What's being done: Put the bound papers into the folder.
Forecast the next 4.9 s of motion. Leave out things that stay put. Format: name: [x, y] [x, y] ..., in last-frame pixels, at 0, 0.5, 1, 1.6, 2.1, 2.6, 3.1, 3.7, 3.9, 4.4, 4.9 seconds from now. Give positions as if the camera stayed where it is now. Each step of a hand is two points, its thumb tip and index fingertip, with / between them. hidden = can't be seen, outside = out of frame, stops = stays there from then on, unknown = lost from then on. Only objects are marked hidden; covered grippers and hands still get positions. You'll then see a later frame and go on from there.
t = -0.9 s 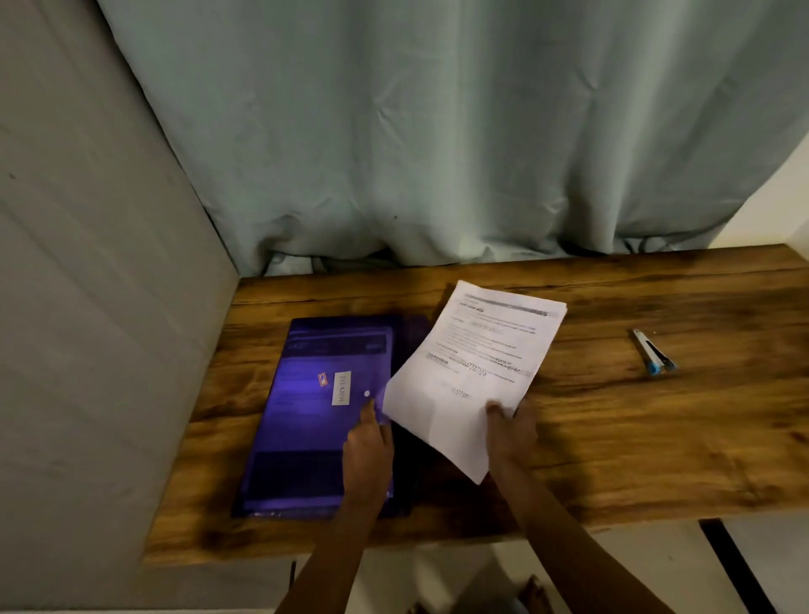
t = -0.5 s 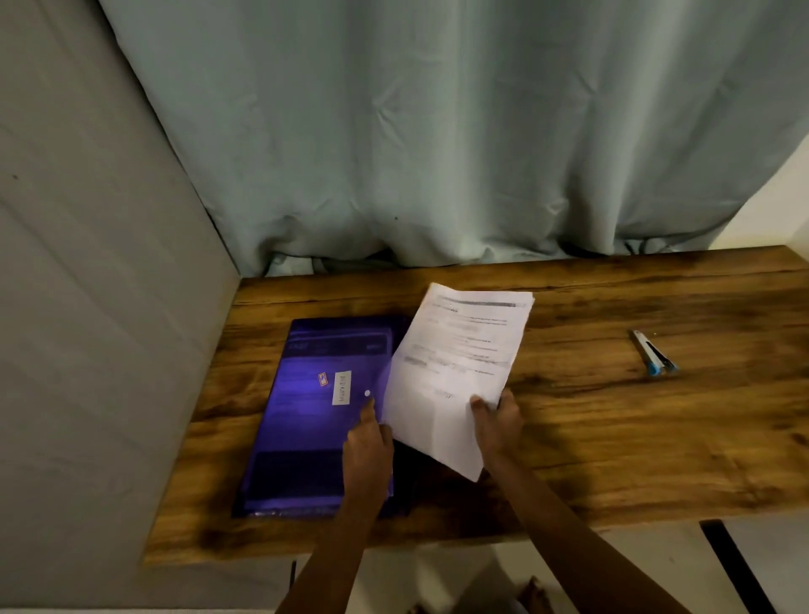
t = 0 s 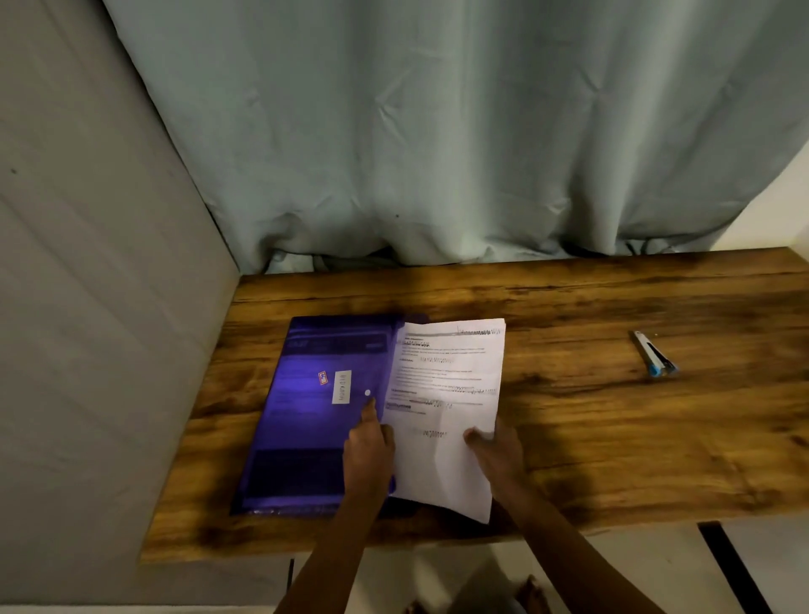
stapled white printed papers: [442, 411] [406, 408] [343, 411] [325, 412] [325, 413] [325, 413] [379, 411] [401, 413] stops
purple plastic snap folder: [325, 410] [324, 412] [328, 412] [331, 412] [333, 413] [336, 413] [382, 411] [407, 402] stops
left hand: [383, 419]/[365, 393] [383, 420]/[367, 394] [380, 423]/[368, 395] [390, 423]/[372, 398] [386, 423]/[377, 404] [387, 429]/[383, 429] [417, 451]/[422, 423] [430, 445]/[414, 415] stops
right hand: [469, 431]/[472, 419] [440, 418]/[445, 410] [413, 409]/[407, 390] [406, 402]/[386, 409] [400, 414]/[390, 400] [429, 418]/[447, 376] [466, 385]/[466, 360] [448, 402]/[451, 374] stops

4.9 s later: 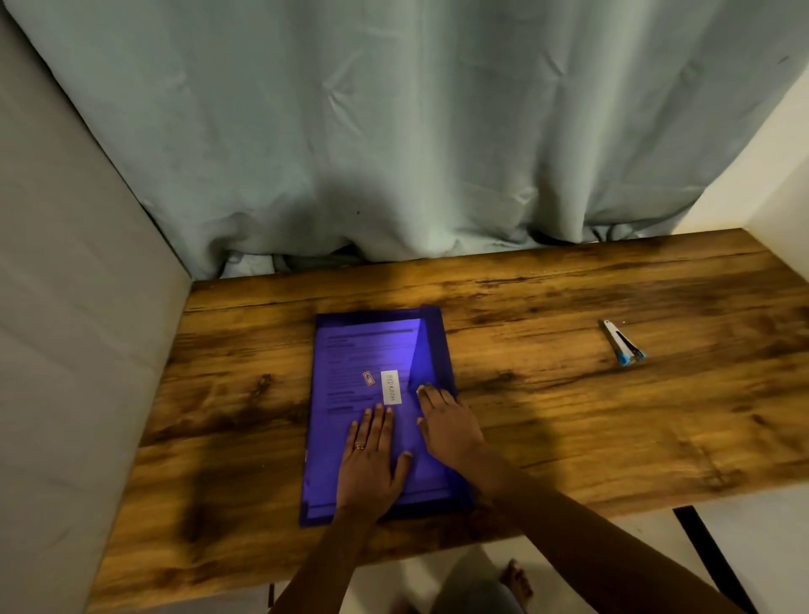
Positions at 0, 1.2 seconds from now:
purple plastic snap folder: [382, 410] [467, 358]
left hand: [408, 450]/[387, 418] [505, 390]/[468, 366]
right hand: [419, 413]/[421, 378] [616, 355]/[631, 336]

